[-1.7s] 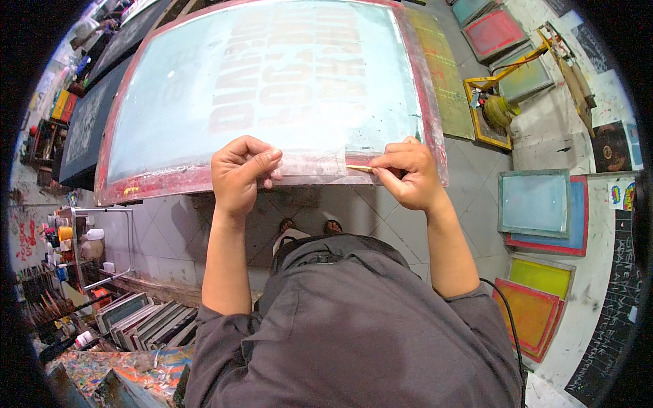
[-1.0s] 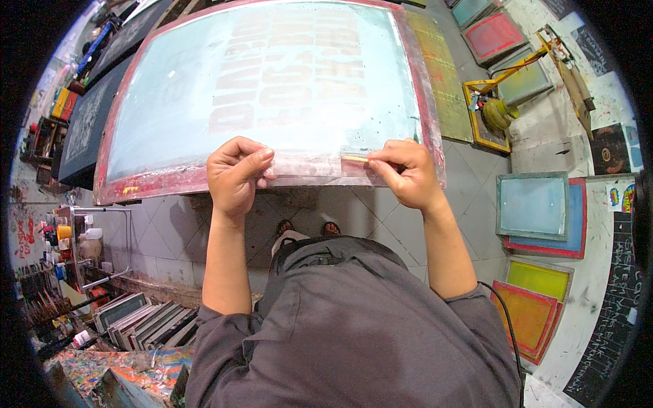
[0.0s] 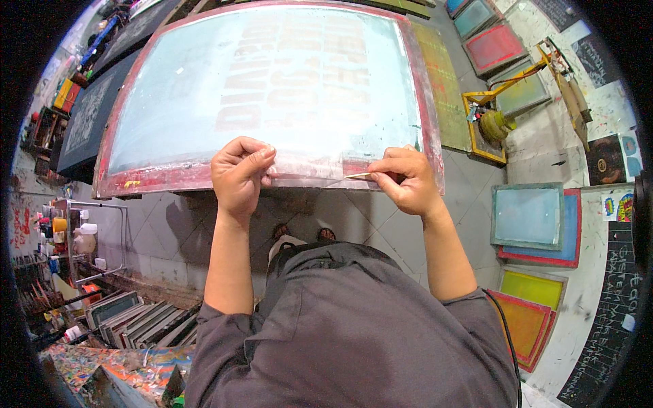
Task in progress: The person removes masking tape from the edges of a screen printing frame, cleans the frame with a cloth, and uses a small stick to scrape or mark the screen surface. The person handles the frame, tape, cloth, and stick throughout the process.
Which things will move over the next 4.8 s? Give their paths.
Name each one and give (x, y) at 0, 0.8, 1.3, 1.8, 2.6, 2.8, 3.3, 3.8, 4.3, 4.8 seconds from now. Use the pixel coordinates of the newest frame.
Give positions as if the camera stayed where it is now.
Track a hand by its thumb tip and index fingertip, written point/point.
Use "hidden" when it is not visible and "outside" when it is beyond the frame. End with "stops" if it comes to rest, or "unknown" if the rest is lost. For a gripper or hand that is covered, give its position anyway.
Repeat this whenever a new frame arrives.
small thin wooden stick: (357, 175) (358, 157) (359, 152) (355, 158) (352, 165) (352, 167) (351, 170) (378, 143) (401, 129) (402, 123)
left hand: (267, 148)/(264, 150) (269, 149)/(266, 153) (264, 149)/(263, 150) (261, 149)/(258, 150) (257, 146)/(254, 148) (254, 146)/(253, 150) (253, 144)/(252, 148) (260, 146)/(261, 151) (263, 164)/(263, 182) (259, 156)/(257, 178)
right hand: (377, 175)/(375, 173) (377, 160)/(374, 157) stops

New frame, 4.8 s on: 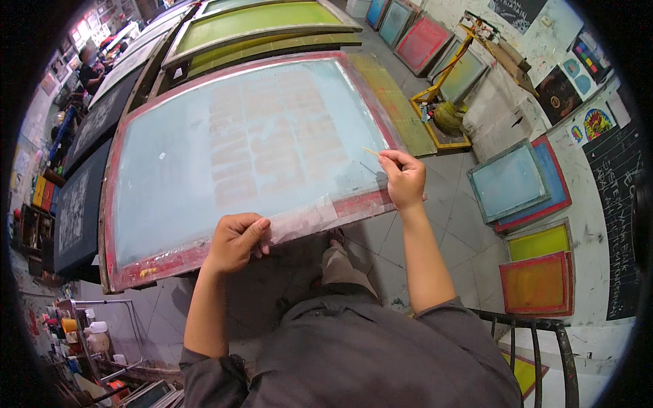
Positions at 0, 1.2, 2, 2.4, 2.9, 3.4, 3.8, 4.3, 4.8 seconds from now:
strip of translucent tape: (303, 221) (305, 209) (291, 207) (284, 214) (271, 223) (256, 229) (234, 235) (208, 252) (181, 261)
left hand: (265, 219)/(268, 239) (266, 210)/(265, 227) (251, 216)/(250, 234) (241, 225)/(241, 241) (222, 234)/(222, 244) (198, 243)/(200, 253) (171, 255)/(174, 267) (139, 268)/(143, 279) (110, 287)/(115, 293)

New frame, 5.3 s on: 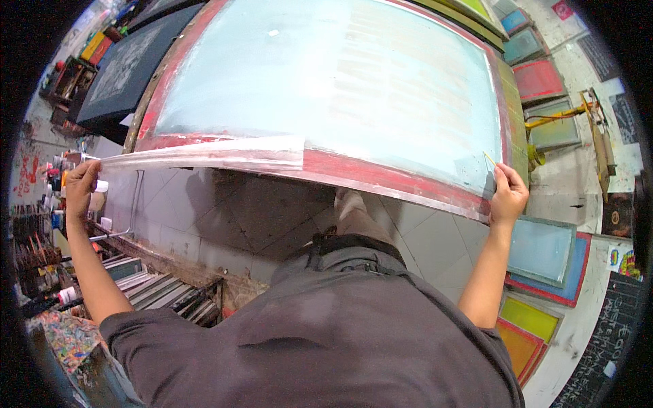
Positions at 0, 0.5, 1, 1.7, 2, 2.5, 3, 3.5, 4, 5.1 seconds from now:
red screen printing frame with pale blue mesh: (344, 79) (342, 77) (341, 76) (350, 79) (345, 76) (356, 77) (353, 72) (355, 68) (353, 67) (369, 74)
strip of translucent tape: (199, 155) (150, 156) (140, 157) (205, 168) (205, 168) (205, 168) (205, 168) (205, 168) (200, 180) (89, 159)
small thin wooden stick: (491, 160) (492, 160) (493, 159) (512, 154) (511, 153) (510, 151) (509, 149) hidden hidden hidden
left hand: (95, 164)/(99, 165) (61, 168)/(60, 166) (57, 179)/(63, 170) (140, 309)/(150, 309) (105, 233)/(105, 226) (206, 203)/(172, 166) (204, 177)/(164, 158) (230, 184)/(188, 162) (195, 200)/(192, 193) (97, 149)/(100, 145)

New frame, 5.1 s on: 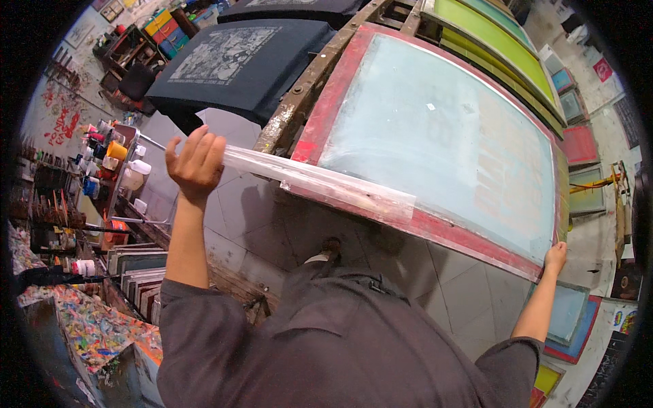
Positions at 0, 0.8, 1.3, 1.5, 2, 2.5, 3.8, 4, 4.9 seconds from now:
red screen printing frame with pale blue mesh: (457, 141) (461, 146) (468, 151) (471, 152) (473, 154) (478, 161) (453, 122) stops
strip of translucent tape: (306, 178) (254, 163) (240, 164) (230, 172) (213, 176) (106, 172) (273, 280) (308, 288) (187, 288)
left hand: (219, 143)/(220, 140) (145, 126)/(147, 119) (137, 128)/(140, 121) (127, 136)/(128, 128) (113, 142)/(113, 136) (69, 212)/(66, 213) (244, 262)/(238, 256) (303, 285)/(303, 270) (195, 279)/(193, 265)
right hand: (559, 241)/(558, 243) (559, 247)/(558, 249) (561, 253)/(561, 254) (561, 253)/(561, 254) (562, 254)/(562, 257) (564, 262)/(565, 264) (385, 278)/(400, 191) (307, 285)/(290, 250) (205, 291)/(188, 283)

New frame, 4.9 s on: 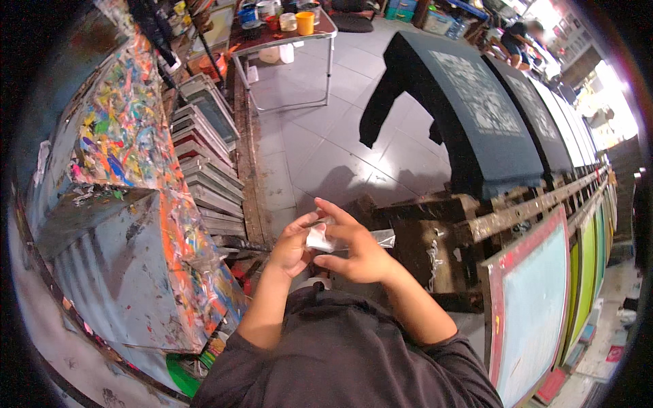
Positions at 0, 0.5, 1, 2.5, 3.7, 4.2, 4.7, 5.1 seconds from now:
strip of translucent tape: (324, 239) (292, 168) (295, 74) (264, 36) (264, 36) (264, 36) hidden hidden
small orange cloth: hidden hidden (286, 32) (286, 32) (311, 26) (345, 5) (470, 141) (505, 309)
left hand: (319, 228)/(326, 212) (288, 159)/(288, 147) (304, 71)/(314, 80) (255, 45)/(252, 56) (283, 35)/(283, 37) (322, 19)/(333, 28) (419, 126)/(409, 146) (472, 209)/(483, 217)
right hand: (327, 253)/(319, 229) (298, 151)/(287, 153) (309, 83)/(306, 68) (299, 22)/(296, 19) (312, 19)/(311, 20) outside (483, 136)/(489, 132) (522, 309)/(526, 307)

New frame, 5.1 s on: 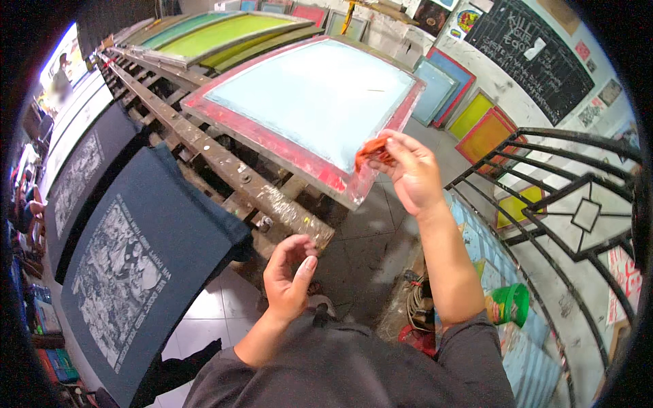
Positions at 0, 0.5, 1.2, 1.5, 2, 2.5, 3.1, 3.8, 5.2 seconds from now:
red screen printing frame with pale blue mesh: (318, 94) (320, 95) (322, 101) (322, 100) (325, 98) (327, 99) (330, 98) (332, 97) (313, 108)
small orange cloth: (373, 152) (341, 182) (358, 153) (366, 146) (363, 140) (353, 156) (361, 143) (368, 139) (400, 90)
left hand: (310, 258)/(305, 236) (355, 205)/(316, 172) (357, 207)/(316, 171) (353, 209)/(314, 173) (353, 211)/(313, 173) (348, 214)/(309, 178) (342, 216)/(298, 182) (340, 219)/(289, 189) (340, 218)/(296, 185)
right hand: (389, 142)/(377, 133) (348, 173)/(347, 172) (364, 158)/(358, 157) (375, 149)/(368, 146) (369, 140)/(363, 139) (363, 155)/(356, 156) (372, 144)/(366, 145) (376, 140)/(375, 141) (404, 90)/(404, 92)

